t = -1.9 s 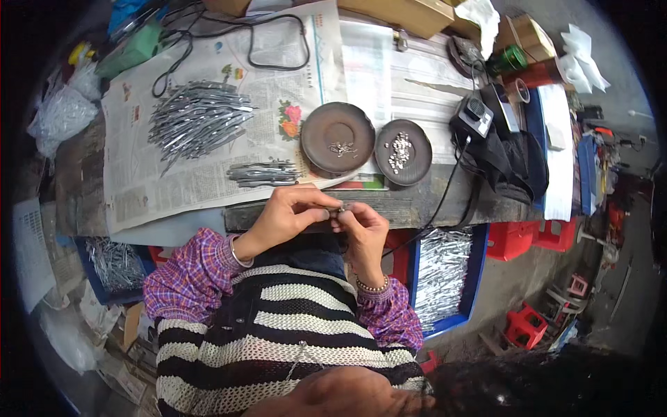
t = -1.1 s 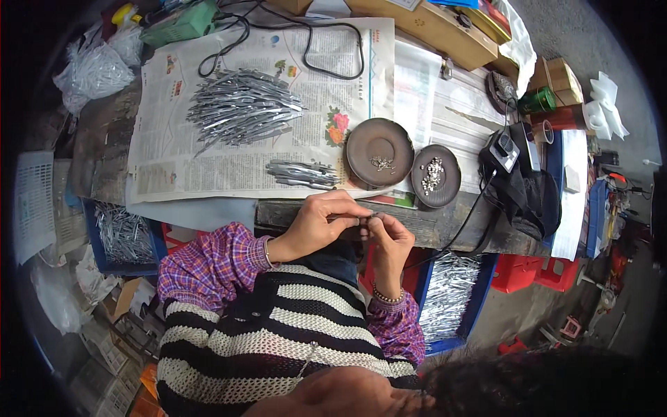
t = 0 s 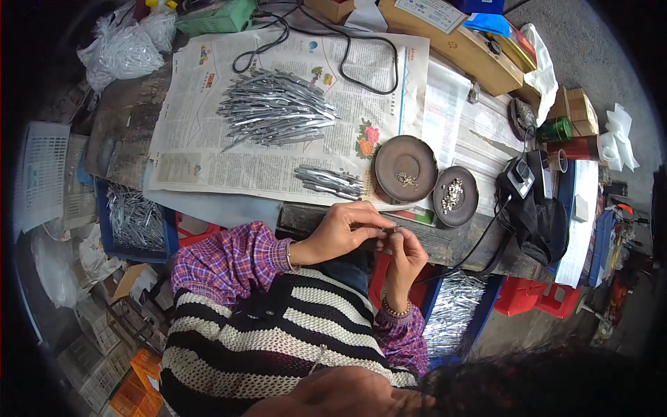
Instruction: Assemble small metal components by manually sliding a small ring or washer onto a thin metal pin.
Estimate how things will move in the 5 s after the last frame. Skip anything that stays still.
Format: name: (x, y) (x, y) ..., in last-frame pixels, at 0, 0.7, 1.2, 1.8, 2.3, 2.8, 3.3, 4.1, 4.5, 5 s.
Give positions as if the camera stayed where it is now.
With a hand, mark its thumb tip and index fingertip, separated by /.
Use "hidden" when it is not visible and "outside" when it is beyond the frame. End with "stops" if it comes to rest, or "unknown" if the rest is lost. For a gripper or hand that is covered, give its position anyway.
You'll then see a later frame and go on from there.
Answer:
thin metal pin: (386, 230) (386, 229) (386, 228) (388, 227) (383, 230) (382, 229) (359, 223) (237, 209) (279, 201) (306, 201)
left hand: (379, 234)/(390, 226) (378, 233)/(390, 225) (377, 233)/(390, 224) (376, 233)/(387, 225) (374, 233)/(386, 225) (373, 233)/(384, 225) (356, 228)/(366, 221) (236, 210)/(231, 208) (277, 199)/(279, 202) (299, 205)/(307, 197)
right hand: (396, 232)/(390, 230) (394, 232)/(389, 229) (394, 230)/(392, 226) (400, 229)/(403, 219) (389, 233)/(389, 235) (395, 232)/(392, 233) (382, 238)/(389, 235) (373, 230)/(374, 225) (365, 233)/(366, 224) (357, 234)/(357, 224)

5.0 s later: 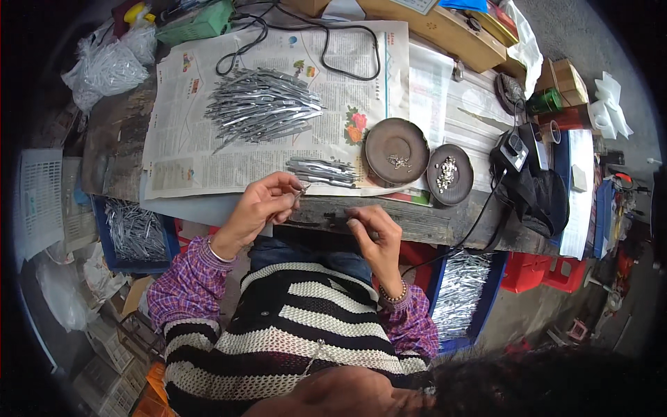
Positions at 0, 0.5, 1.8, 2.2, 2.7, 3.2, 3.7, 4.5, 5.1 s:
thin metal pin: (299, 193) (328, 217) (336, 222) (338, 222) (341, 223) (338, 223) (339, 225) (345, 224) (348, 228)
left hand: (293, 197)/(300, 188) (319, 219)/(325, 211) (330, 227)/(334, 219) (331, 226)/(337, 216) (333, 226)/(337, 220) (332, 226)/(335, 219) (333, 229)/(338, 221) (336, 228)/(346, 219) (340, 232)/(350, 223)
right hand: (353, 221)/(352, 211) (343, 223)/(341, 216) (349, 223)/(346, 220) (346, 225)/(352, 219) (361, 221)/(356, 218) (349, 226)/(348, 222) (348, 228)/(349, 225) (353, 227)/(356, 223) (354, 227)/(354, 232)

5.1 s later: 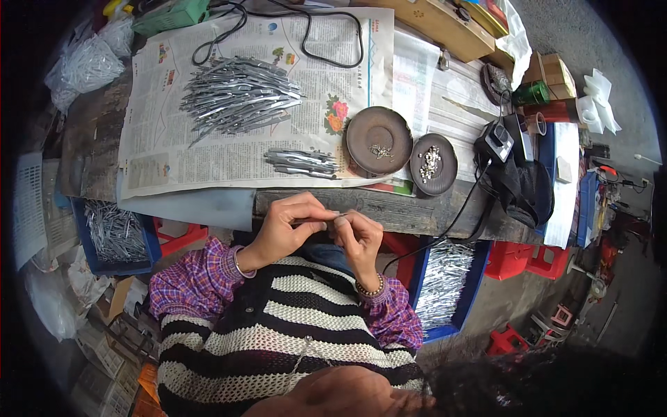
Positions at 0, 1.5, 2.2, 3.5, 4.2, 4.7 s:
thin metal pin: hidden hidden (277, 131) (374, 207) (375, 207) (360, 206)
left hand: (322, 225)/(331, 215) (297, 144)/(303, 138) (265, 133)/(266, 127) (349, 169)/(364, 156) (349, 184)/(354, 178) (348, 196)/(353, 190)
right hand: (335, 219)/(336, 224) (336, 217)/(332, 214) (334, 216)/(329, 213) (376, 216)/(362, 196) (376, 216)/(369, 193) (361, 218)/(358, 198)

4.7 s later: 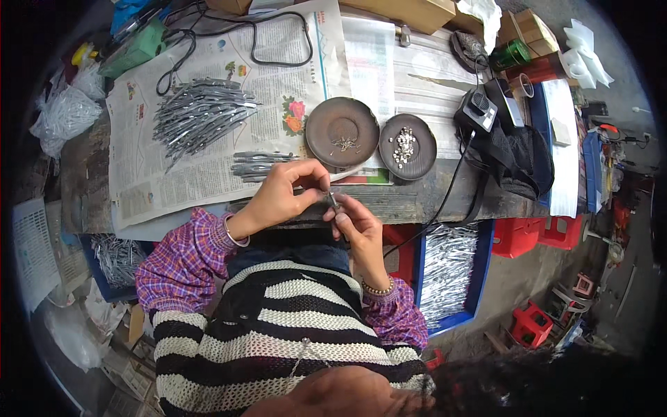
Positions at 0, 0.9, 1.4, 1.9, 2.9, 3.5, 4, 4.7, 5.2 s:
thin metal pin: (335, 203) (327, 204) (325, 207) (321, 204) (321, 198) (333, 198) stops
left hand: (318, 194)/(322, 188) (316, 200)/(320, 186) (318, 205)/(319, 189) (315, 201)/(318, 194) (319, 202)/(321, 194) (323, 206)/(332, 193) (317, 201)/(327, 191) (321, 208)/(334, 199) (320, 205)/(330, 197)
right hand: (338, 215)/(334, 195) (332, 219)/(330, 198) (329, 225)/(324, 205) (333, 220)/(328, 202) (397, 179)/(401, 166) (339, 202)/(336, 197) (337, 203)/(336, 200) (342, 203)/(338, 205) (339, 203)/(339, 199)

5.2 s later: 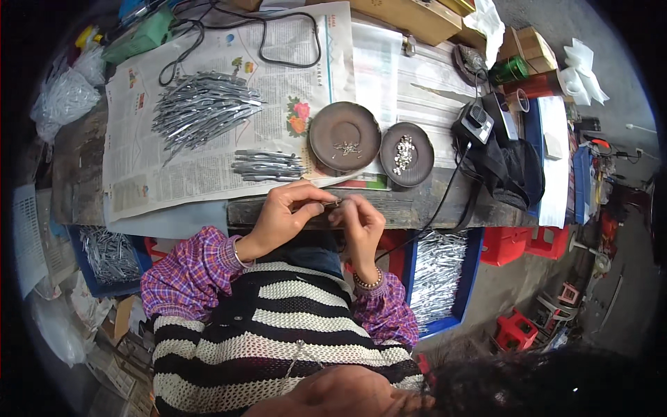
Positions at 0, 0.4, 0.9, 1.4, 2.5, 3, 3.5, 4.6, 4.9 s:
right hand: (338, 207)/(338, 202) (334, 207)/(337, 195) (348, 206)/(348, 205) (338, 210)/(342, 209) (338, 211)/(339, 208) (337, 212)/(335, 207) (336, 213)/(335, 208) (334, 215)/(336, 216) (338, 212)/(338, 217)

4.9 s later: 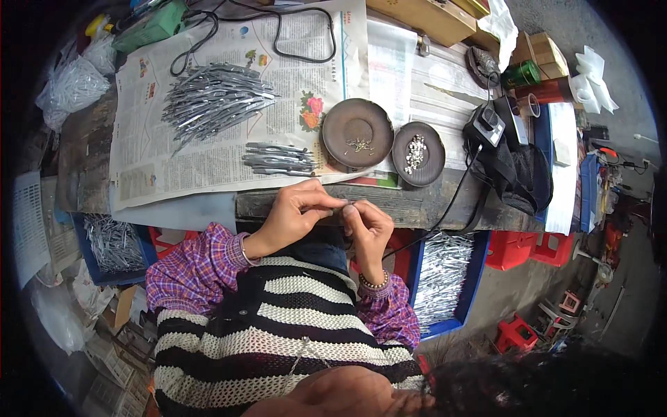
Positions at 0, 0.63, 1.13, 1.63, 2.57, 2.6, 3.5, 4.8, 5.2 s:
thin metal pin: (338, 210) (336, 202) (325, 188) (288, 149) hidden hidden hidden hidden hidden
thin metal pin: hidden hidden hidden hidden (265, 95) (270, 98) (359, 197) (356, 195) (350, 197)
left hand: (327, 214)/(340, 204) (326, 207)/(336, 198) (310, 190)/(320, 180) (276, 151)/(286, 141) (253, 100)/(261, 92) (256, 105)/(265, 96) (329, 163)/(343, 153) (331, 181)/(339, 176) (334, 189)/(340, 180)
right hand: (347, 208)/(347, 213) (345, 205)/(339, 206) (342, 207)/(338, 204) (339, 210)/(335, 207) (337, 210)/(332, 207) (337, 210)/(332, 205) (360, 210)/(359, 195) (356, 209)/(355, 190) (351, 212)/(352, 191)

